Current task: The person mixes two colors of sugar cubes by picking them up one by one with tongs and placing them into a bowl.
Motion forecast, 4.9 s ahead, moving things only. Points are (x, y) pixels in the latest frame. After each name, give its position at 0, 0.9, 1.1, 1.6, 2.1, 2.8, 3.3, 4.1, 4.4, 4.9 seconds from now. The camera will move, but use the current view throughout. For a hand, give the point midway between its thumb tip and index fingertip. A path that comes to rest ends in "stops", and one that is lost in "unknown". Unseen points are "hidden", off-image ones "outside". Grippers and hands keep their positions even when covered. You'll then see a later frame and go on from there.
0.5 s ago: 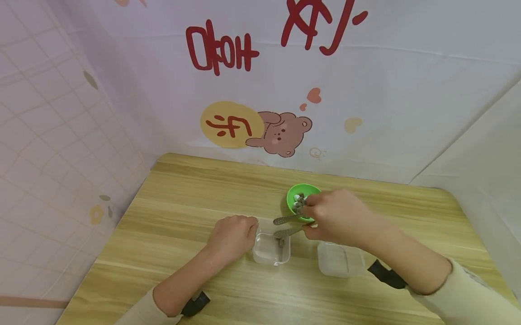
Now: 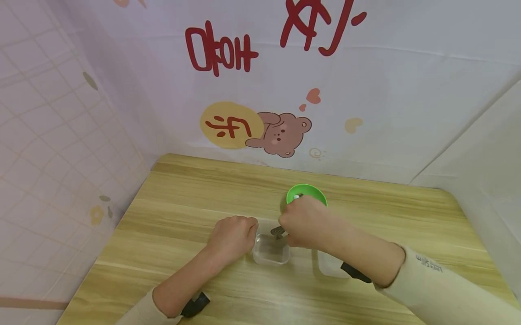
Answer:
metal tongs: (282, 231) hidden hidden (276, 240) (299, 211) (332, 192) (322, 196) (287, 224) (278, 234) (270, 239)
brown sugar cube: hidden hidden hidden hidden (277, 218) (310, 196) hidden hidden hidden hidden
right hand: (300, 232) (290, 235) (291, 235) (297, 238) (315, 215) (345, 200) (333, 200) (301, 224) (300, 226) (290, 232)

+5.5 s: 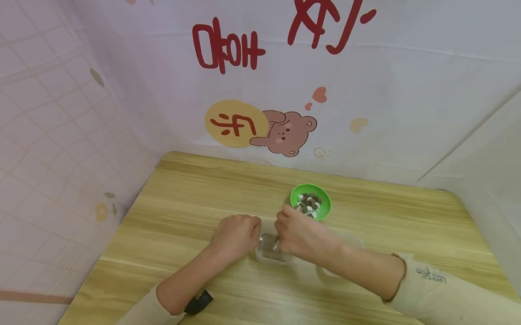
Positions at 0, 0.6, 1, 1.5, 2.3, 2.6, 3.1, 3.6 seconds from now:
metal tongs: (277, 243) (288, 233) (295, 225) (324, 205) (347, 195) (360, 199) (374, 216) (377, 229)
brown sugar cube: hidden (276, 241) (274, 232) (302, 199) hidden hidden hidden hidden
right hand: (297, 234) (300, 227) (308, 225) (338, 209) (358, 204) (371, 208) (384, 226) (388, 239)

